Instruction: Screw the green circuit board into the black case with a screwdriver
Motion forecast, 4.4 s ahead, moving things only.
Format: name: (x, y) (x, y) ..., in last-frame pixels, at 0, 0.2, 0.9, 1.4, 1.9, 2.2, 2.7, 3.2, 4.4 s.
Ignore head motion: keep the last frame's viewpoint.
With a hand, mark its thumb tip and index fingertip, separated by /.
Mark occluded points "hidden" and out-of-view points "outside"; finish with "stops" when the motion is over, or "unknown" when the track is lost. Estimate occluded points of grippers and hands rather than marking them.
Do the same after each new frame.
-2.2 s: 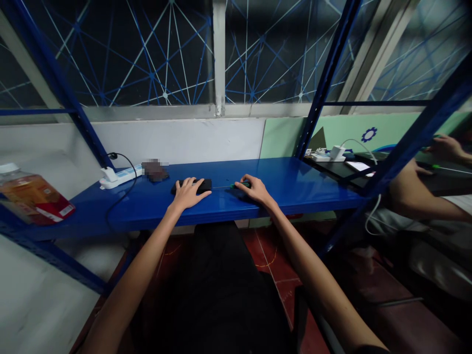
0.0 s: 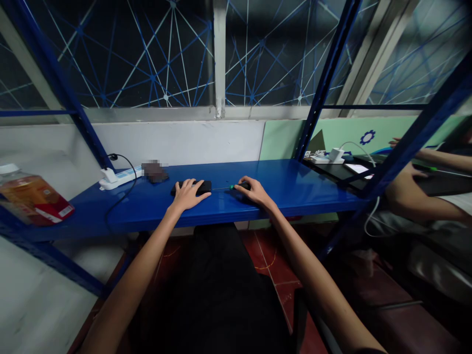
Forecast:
black case: (191, 188) (191, 188) (192, 187) (191, 187) (191, 188) (193, 186) (196, 187) (202, 186) (201, 183)
green and black screwdriver: (232, 187) (232, 186) (233, 187) (233, 186) (244, 178) (246, 179) (246, 182) (245, 181) (233, 187)
left hand: (209, 193)/(203, 181) (209, 193)/(203, 181) (209, 193)/(203, 181) (209, 192)/(203, 181) (204, 192)/(202, 181) (203, 190)/(199, 181) (203, 188)/(192, 183) (210, 198)/(197, 182) (209, 191)/(210, 190)
right hand: (236, 186)/(240, 187) (237, 186)/(241, 185) (237, 182)/(244, 190) (236, 185)/(243, 188) (246, 174)/(252, 185) (249, 175)/(253, 185) (250, 176)/(253, 186) (250, 176)/(253, 186) (238, 180)/(244, 189)

